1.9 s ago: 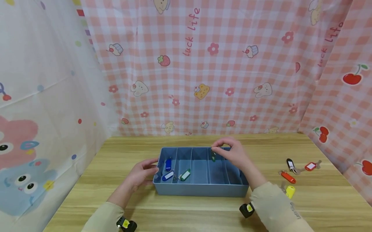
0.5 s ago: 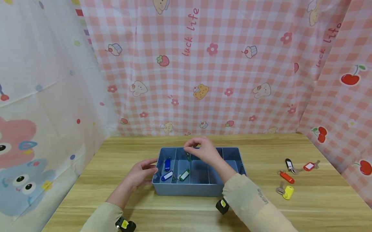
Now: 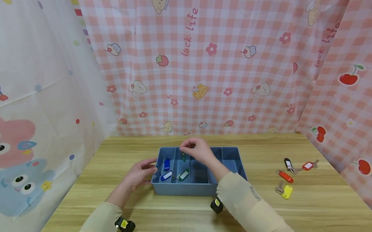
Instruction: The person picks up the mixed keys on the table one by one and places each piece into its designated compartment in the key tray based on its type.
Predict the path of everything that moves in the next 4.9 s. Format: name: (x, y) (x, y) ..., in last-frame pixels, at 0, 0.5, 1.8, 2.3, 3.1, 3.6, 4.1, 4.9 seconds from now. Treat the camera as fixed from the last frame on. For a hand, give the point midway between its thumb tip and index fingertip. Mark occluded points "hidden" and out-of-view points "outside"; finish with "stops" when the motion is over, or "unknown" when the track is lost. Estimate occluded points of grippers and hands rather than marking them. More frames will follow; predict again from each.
right hand: (180, 147) (179, 150) (182, 148) (190, 148) (210, 148) (222, 149) (240, 153) (261, 162)

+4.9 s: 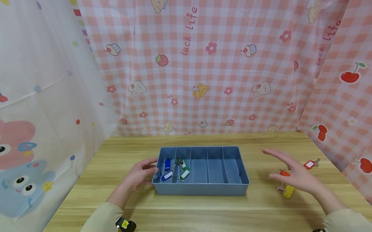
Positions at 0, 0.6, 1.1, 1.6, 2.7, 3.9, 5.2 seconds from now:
key with yellow tag: (288, 191) (288, 191) (288, 191) (288, 191) (287, 192) (289, 201) (278, 180)
right hand: (262, 161) (274, 172) (276, 181) (278, 186) (277, 190) (278, 189) (276, 174)

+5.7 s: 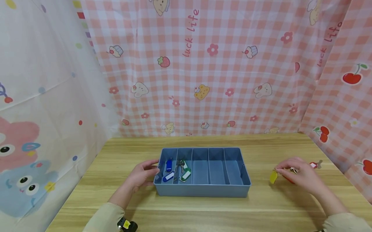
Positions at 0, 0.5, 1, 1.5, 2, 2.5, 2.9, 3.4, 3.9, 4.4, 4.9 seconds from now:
key with yellow tag: (274, 177) (266, 172) (261, 165) (250, 159) (237, 156) (227, 155) (220, 155) (210, 155) (205, 156) (202, 159) (201, 163)
right hand: (271, 169) (264, 163) (259, 156) (249, 150) (236, 146) (226, 146) (218, 146) (208, 147) (202, 147) (199, 150) (197, 154)

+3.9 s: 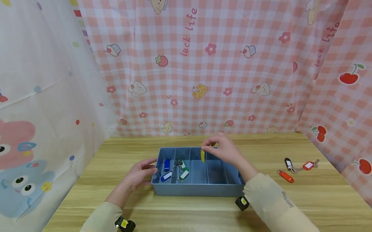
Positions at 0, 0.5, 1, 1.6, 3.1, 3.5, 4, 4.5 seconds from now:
key with yellow tag: (203, 155) (200, 158) (198, 163) (199, 165) (193, 167) stops
right hand: (200, 146) (197, 150) (195, 153) (196, 155) (201, 156) (209, 155) (221, 154) (236, 154)

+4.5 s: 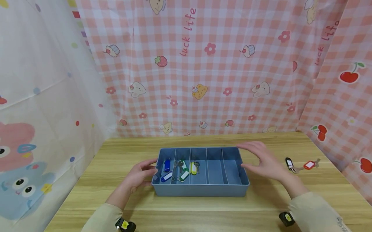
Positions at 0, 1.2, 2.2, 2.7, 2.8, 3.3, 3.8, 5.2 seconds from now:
key with orange-red tag: (287, 177) (287, 177) (287, 177) (287, 177) (287, 177) (287, 177) (286, 176) (271, 173)
right hand: (236, 154) (263, 157) (274, 163) (278, 166) (278, 167) (278, 169) (277, 170) (274, 170)

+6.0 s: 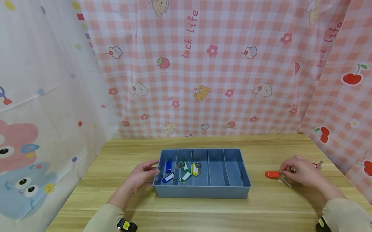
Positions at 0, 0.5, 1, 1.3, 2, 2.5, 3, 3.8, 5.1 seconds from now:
key with orange-red tag: (273, 175) (274, 172) (274, 167) (272, 163) (266, 156) (257, 152) (245, 150) (227, 154) (219, 159)
right hand: (276, 170) (274, 165) (272, 159) (272, 155) (265, 149) (256, 145) (246, 143) (226, 146) (217, 152)

